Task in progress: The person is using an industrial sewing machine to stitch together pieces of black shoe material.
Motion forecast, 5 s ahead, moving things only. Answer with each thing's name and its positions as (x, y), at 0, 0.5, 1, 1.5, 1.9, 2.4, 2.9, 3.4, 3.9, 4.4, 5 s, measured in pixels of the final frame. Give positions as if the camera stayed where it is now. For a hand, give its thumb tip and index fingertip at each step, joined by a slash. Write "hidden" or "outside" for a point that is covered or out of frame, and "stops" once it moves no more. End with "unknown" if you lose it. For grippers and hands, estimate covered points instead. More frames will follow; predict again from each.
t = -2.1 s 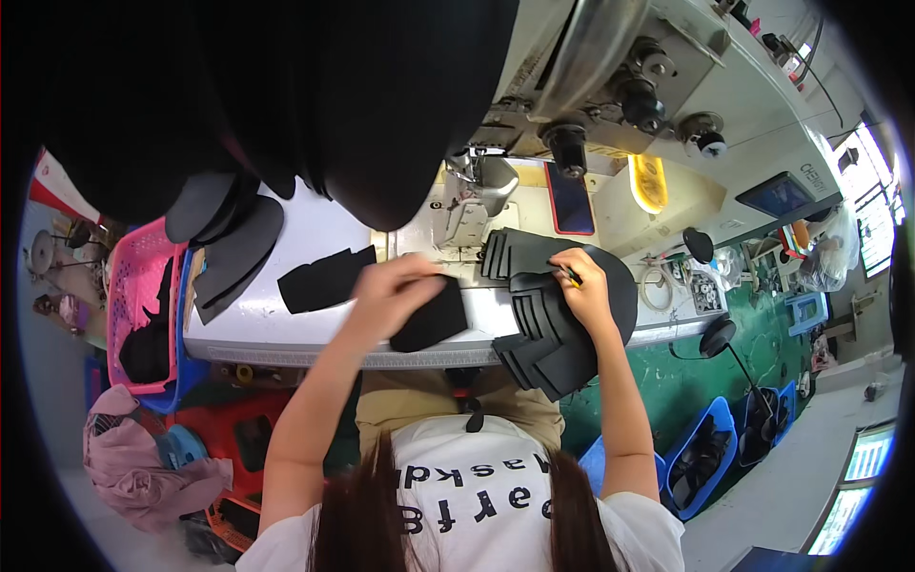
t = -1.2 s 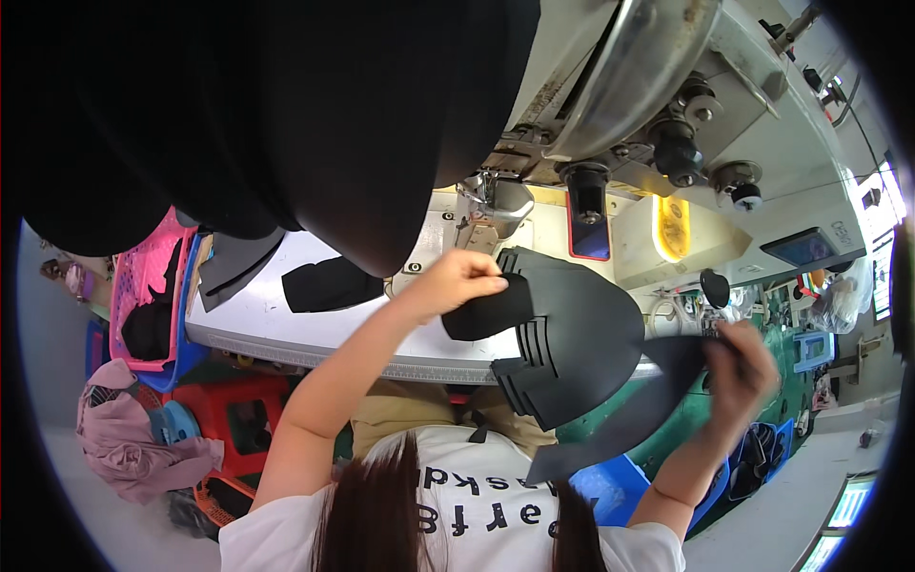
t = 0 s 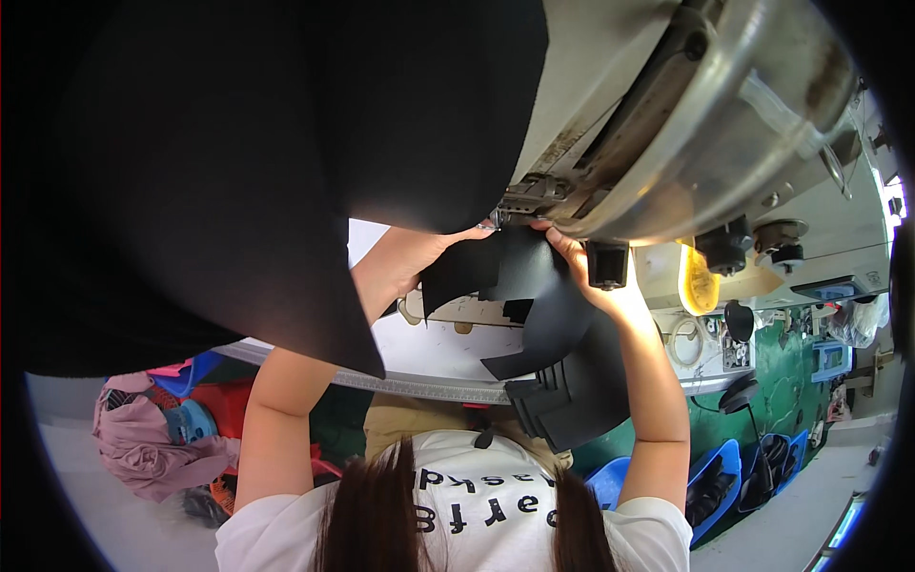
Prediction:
thread snips: hidden hidden hidden hidden hidden (526, 311) (523, 328) (526, 299) (535, 264) (506, 329) (560, 281)
small black fabric piece: (460, 270) (456, 270) (461, 270) (464, 268) (474, 265) (490, 266) (490, 257) (494, 243) hidden hidden (476, 244)
curved black shoe upper: (548, 292) (552, 292) (556, 292) (557, 287) (555, 281) (543, 251) (559, 246) (549, 229) (548, 310) (568, 258) (526, 285)
left hand: (492, 230)/(486, 208) (492, 227)/(488, 198) (485, 229)/(480, 200) (470, 228)/(468, 199) (472, 229)/(475, 206) (485, 291)/(481, 259) (471, 278)/(473, 276) (465, 260)/(471, 250) (454, 244)/(470, 233) (428, 275)/(445, 252) (436, 267)/(448, 265)
right hand: (547, 243)/(542, 234) (552, 240)/(544, 233) (556, 228)/(546, 225) (557, 227)/(538, 227) (553, 231)/(550, 220) (526, 282)/(524, 246) (542, 296)/(526, 272) (546, 268)/(526, 245) (544, 240)/(539, 226) (524, 322)/(512, 294) (573, 285)/(539, 242)

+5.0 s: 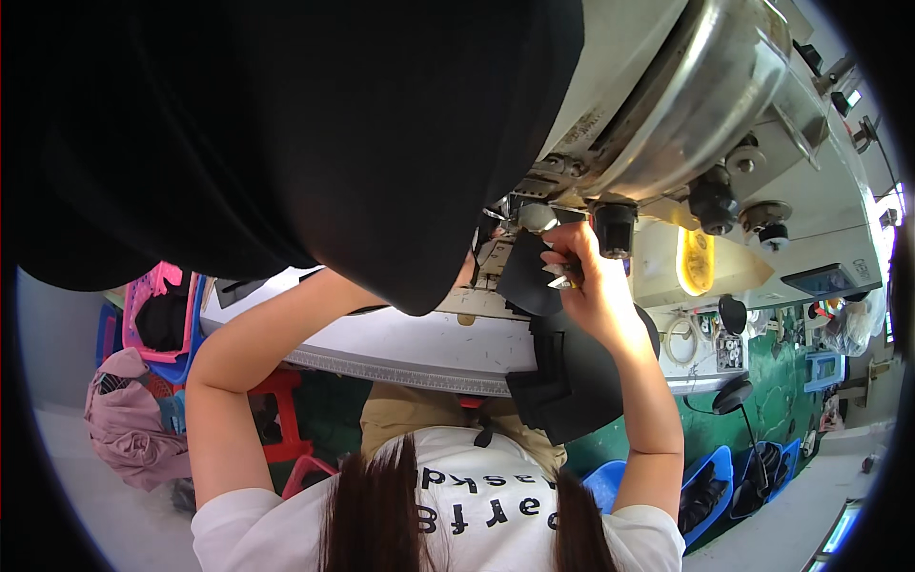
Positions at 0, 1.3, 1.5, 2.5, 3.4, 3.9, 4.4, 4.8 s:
thread snips: (563, 273) (529, 316) (526, 316) (547, 327) (565, 266) (584, 315) (563, 306) (566, 303)
curved black shoe upper: (530, 276) (535, 247) (532, 247) (538, 243) (531, 213) (553, 233) outside hidden
left hand: (444, 257)/(456, 255) (480, 234)/(476, 202) (478, 234)/(473, 204) (474, 254)/(483, 240) (471, 220)/(483, 216) (433, 193)/(438, 189) (252, 30)/(266, 26) unknown
right hand: (575, 278)/(544, 235) (537, 293)/(530, 254) (537, 294)/(528, 251) (547, 305)/(533, 266) (572, 244)/(545, 216) (573, 289)/(577, 278) (564, 300)/(569, 281) (572, 299)/(572, 283)

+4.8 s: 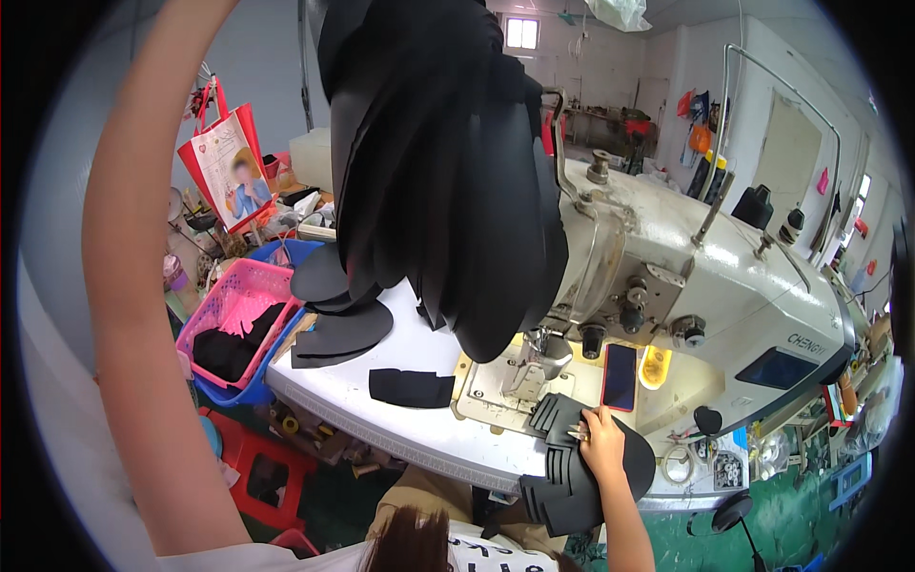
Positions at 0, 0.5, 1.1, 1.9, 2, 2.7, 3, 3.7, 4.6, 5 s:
thread snips: (579, 432) (588, 434) (601, 416) (621, 384) (602, 384) hidden hidden hidden (547, 414) (555, 418)
small black fabric piece: hidden (415, 386) (415, 386) (415, 387) (411, 388) (513, 379) (513, 371) (511, 371) (524, 364) (531, 356)
curved black shoe upper: (592, 463) (594, 464) (636, 463) (581, 419) (568, 417) (573, 407) (572, 401) (570, 399) (577, 372) (577, 367)
left hand: outside (332, 362)/(304, 306) (597, 459)/(602, 452) (407, 394)/(406, 361) (406, 395)/(401, 368) (516, 377)/(518, 373) (521, 357)/(522, 343) (519, 353)/(520, 335) (529, 402)/(526, 367) (518, 381)/(524, 379)
right hand: (585, 429)/(586, 415) (592, 435)/(593, 426) (679, 454)/(678, 437) (594, 381)/(603, 380) (580, 382)/(591, 376) (588, 376)/(589, 368) (588, 364)/(587, 365) (587, 362)/(588, 358) (556, 394)/(555, 364) (563, 403)/(555, 376)

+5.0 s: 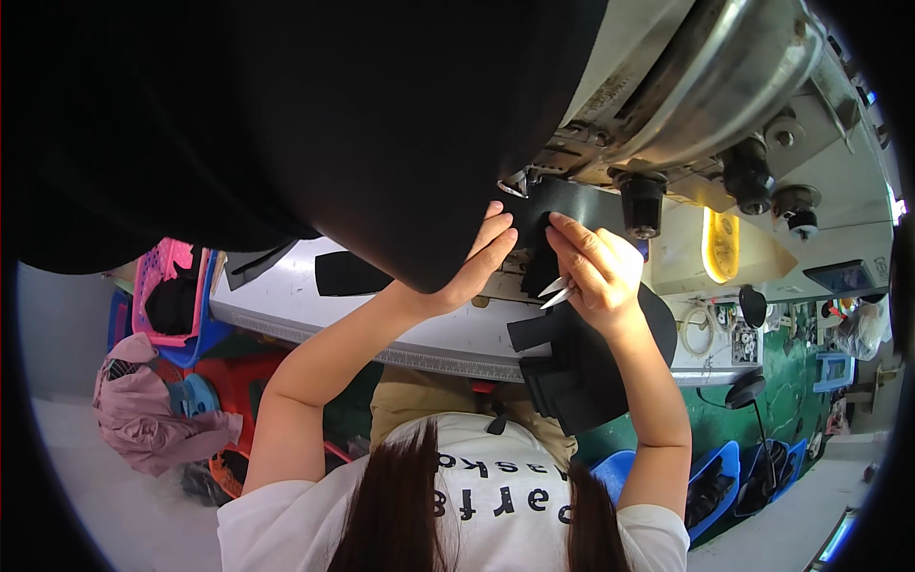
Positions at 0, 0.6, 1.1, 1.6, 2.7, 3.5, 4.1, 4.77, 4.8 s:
thread snips: (558, 292) (568, 226) (531, 289) (561, 244) (559, 296) (563, 308) (587, 306) (600, 244) (602, 250)
small black fabric piece: (515, 219) hidden hidden (485, 238) (499, 224) (504, 219) (518, 219) hidden hidden
curved black shoe upper: (580, 214) (562, 289) (602, 229) (543, 246) (549, 222) (547, 221) (557, 220) (562, 206) (564, 206)
left hand: (498, 242)/(507, 240) (490, 207)/(505, 196) (460, 230)/(486, 209) (450, 232)/(457, 222) (496, 194)/(499, 158) (477, 189)/(471, 155) (497, 235)/(506, 234) (478, 190)/(481, 185) (472, 188)/(474, 180)
right hand: (564, 266)/(551, 232) (575, 220)/(571, 194) (546, 278)/(542, 255) (562, 240)/(559, 216) (574, 271)/(553, 226) (570, 286)/(554, 241) (582, 288)/(565, 238) (596, 227)/(587, 197) (593, 228)/(591, 202)

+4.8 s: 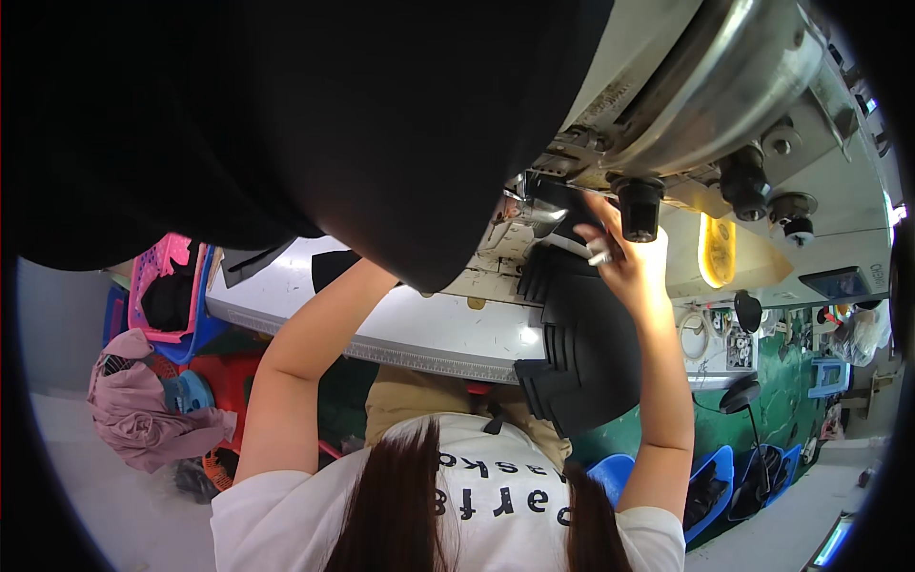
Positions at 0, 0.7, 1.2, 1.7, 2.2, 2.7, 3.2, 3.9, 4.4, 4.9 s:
thread snips: (600, 255) (580, 298) (578, 298) (583, 295) (579, 305) (636, 331) (709, 327) (623, 239) (612, 230) hidden
curved black shoe upper: (563, 210) (146, 42) hidden hidden hidden hidden hidden hidden hidden hidden
small black fabric piece: hidden (357, 270) (357, 270) (357, 270) (357, 270) (357, 270) (357, 270) (370, 266) (368, 272) (475, 255)
curved black shoe upper: hidden (597, 337) (597, 337) (593, 337) (596, 347) (606, 353) (645, 374) (571, 288) (570, 282) (569, 270)
left hand: (472, 189)/(474, 182) (293, 24)/(301, 22) unknown
right hand: (592, 233)/(591, 206) (579, 289)/(583, 273) (583, 291)/(585, 283) (582, 293)/(585, 283) (587, 299)/(589, 277) (634, 320)/(630, 309) (682, 304)/(682, 292) (595, 232)/(590, 219) (584, 225)/(589, 209) (584, 225)/(587, 220)

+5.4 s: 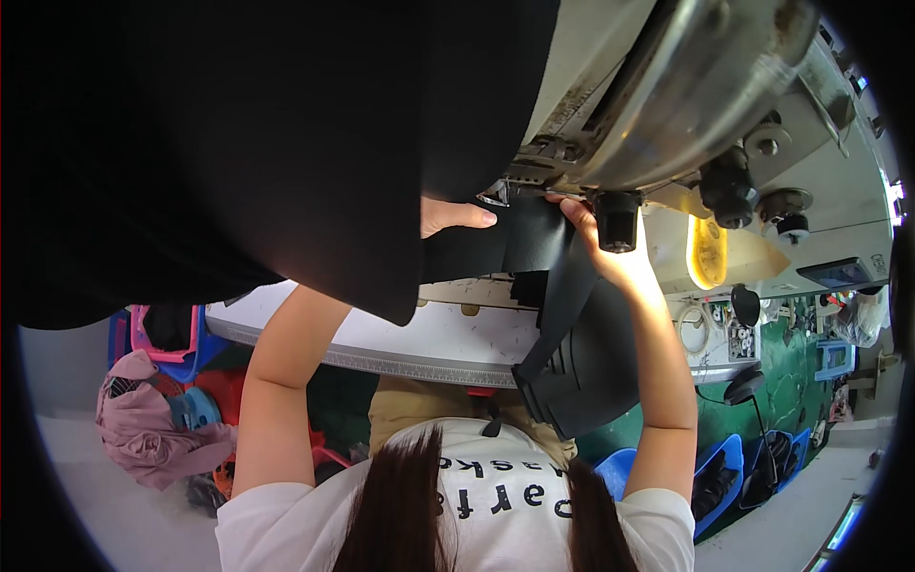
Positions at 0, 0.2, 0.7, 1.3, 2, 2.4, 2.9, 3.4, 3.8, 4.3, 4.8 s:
thread snips: hidden hidden hidden (532, 291) (554, 283) (564, 224) (521, 304) (544, 244) (540, 301) (542, 300) (557, 311)
small black fabric piece: (465, 247) (465, 247) (481, 244) (490, 237) (502, 231) (496, 240) (489, 251) (483, 262) (489, 241) (480, 235) (490, 229)
curved black shoe upper: (560, 255) (561, 253) (559, 253) (563, 227) (563, 214) (564, 289) (579, 229) (524, 255) (535, 231) stops
left hand: (483, 220)/(480, 185) (475, 220)/(475, 192) (476, 218)/(481, 188) (486, 267)/(469, 206) (479, 243)/(490, 235) (471, 212)/(487, 200) (438, 247)/(464, 222) (464, 262)/(453, 253) (486, 211)/(489, 182) (483, 202)/(489, 169) (468, 199)/(465, 175)
right hand: (570, 209)/(564, 204) (570, 208)/(564, 201) (572, 204)/(570, 208) (512, 274)/(526, 218) (553, 253)/(535, 225) (558, 221)/(546, 194) (531, 295)/(514, 263) (562, 241)/(539, 214) (538, 278)/(530, 229) (557, 279)/(533, 227) (560, 283)/(540, 241)

